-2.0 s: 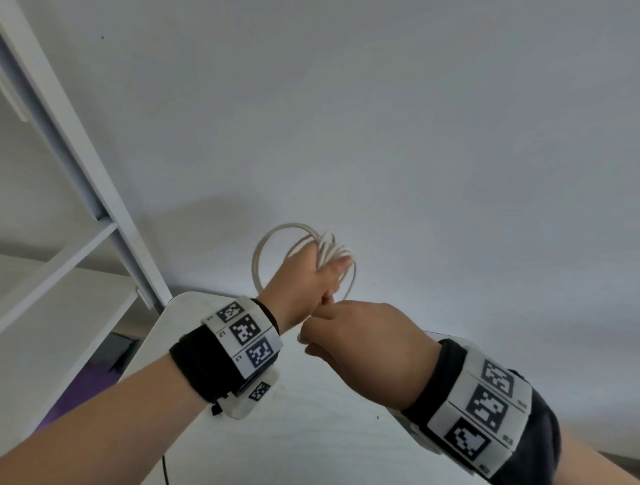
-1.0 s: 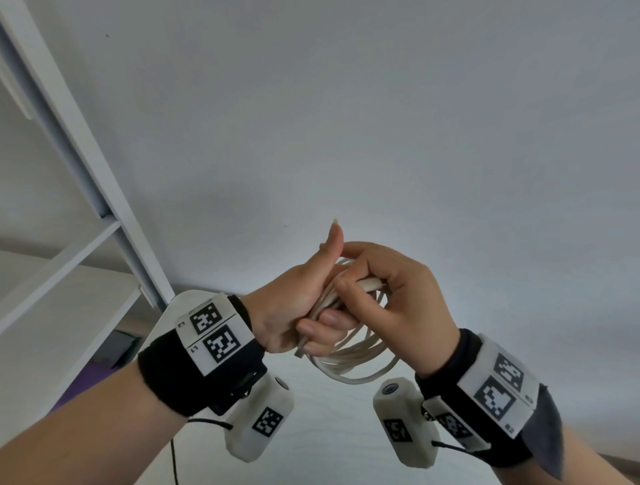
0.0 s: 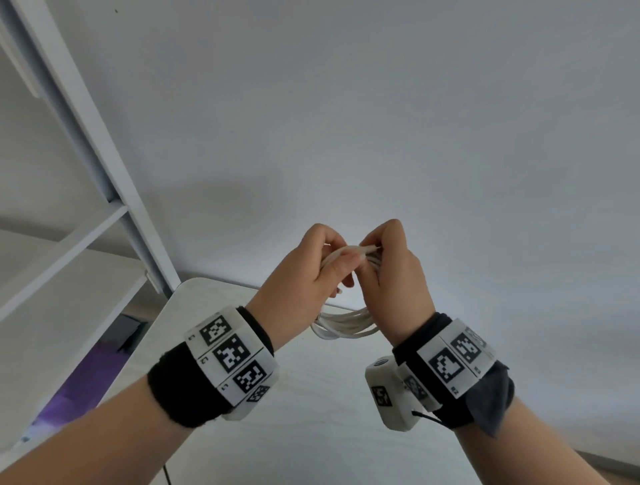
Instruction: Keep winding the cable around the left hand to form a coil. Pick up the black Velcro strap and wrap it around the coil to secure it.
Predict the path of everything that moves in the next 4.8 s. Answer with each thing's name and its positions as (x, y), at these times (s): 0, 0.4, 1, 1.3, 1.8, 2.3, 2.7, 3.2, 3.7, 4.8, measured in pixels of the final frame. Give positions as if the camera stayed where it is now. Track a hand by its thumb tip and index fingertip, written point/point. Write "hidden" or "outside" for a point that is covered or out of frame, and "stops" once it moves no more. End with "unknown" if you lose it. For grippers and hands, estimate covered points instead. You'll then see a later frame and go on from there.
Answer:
white coiled cable: (346, 293) (286, 301) (201, 327) (170, 341) (172, 355) (242, 336) (338, 347) (402, 357) (397, 353) (402, 346)
black Velcro strap: hidden (228, 390) (228, 390) (228, 390) (236, 383) (287, 293) (388, 284) (457, 287) (461, 272) (419, 306)
left hand: (361, 251)/(351, 254) (289, 257)/(305, 245) (193, 289)/(208, 282) (162, 305)/(179, 295) (169, 318)/(184, 311) (242, 297)/(258, 293) (345, 302)/(368, 307) (415, 309)/(442, 318) (408, 306)/(435, 313) (422, 303)/(409, 224)
right hand: (352, 249)/(368, 256) (298, 251)/(309, 257) (252, 272)/(242, 276) (232, 378)/(224, 366) (232, 374)/(235, 374) (290, 297)/(294, 296) (387, 298)/(371, 280) (451, 305)/(465, 306) (508, 280)/(459, 279) (433, 301)/(432, 292)

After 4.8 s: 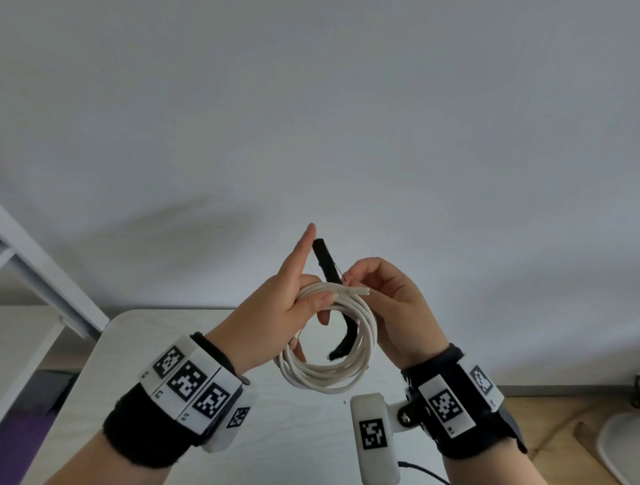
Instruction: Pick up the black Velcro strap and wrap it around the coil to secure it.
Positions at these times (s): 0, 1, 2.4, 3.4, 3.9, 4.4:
white coiled cable: (326, 338) (314, 326) (313, 326) (332, 336) (329, 342) (328, 342)
black Velcro strap: (340, 295) (336, 286) (323, 291) (340, 291) (342, 300) (347, 282)
left hand: (338, 292)/(317, 218) (323, 272)/(327, 281) (323, 273)/(333, 273) (332, 297)/(345, 273) (333, 302)/(345, 293) (327, 301)/(349, 292)
right hand: (351, 288)/(348, 280) (332, 295)/(348, 269) (328, 302)/(326, 297) (340, 278)/(340, 271) (348, 283)/(336, 272) (359, 257)/(348, 232)

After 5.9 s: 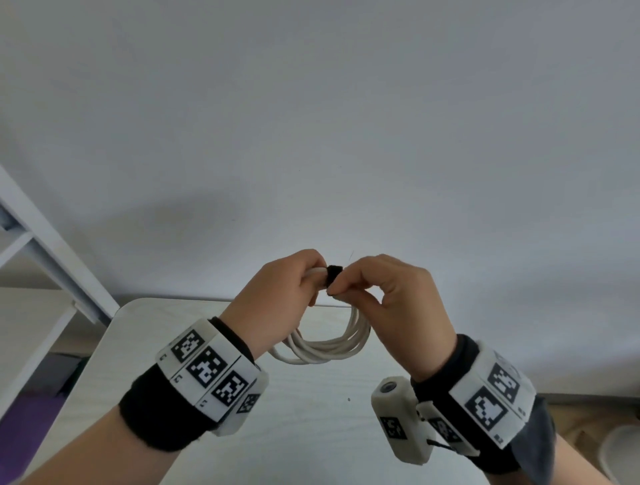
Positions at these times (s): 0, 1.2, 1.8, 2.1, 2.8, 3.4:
white coiled cable: (322, 318) (336, 316) (326, 339) (329, 329) (295, 348) (285, 386)
black Velcro strap: (334, 277) (344, 273) (334, 298) (339, 290) (301, 312) (290, 355)
left hand: (327, 266)/(324, 287) (337, 261)/(334, 275) (327, 290)/(321, 301) (329, 288)/(329, 294) (283, 339)/(288, 309) (274, 379)/(272, 361)
right hand: (335, 289)/(329, 293) (344, 279)/(340, 249) (321, 313)/(320, 280) (330, 303)/(335, 277) (298, 320)/(300, 309) (285, 363)/(290, 355)

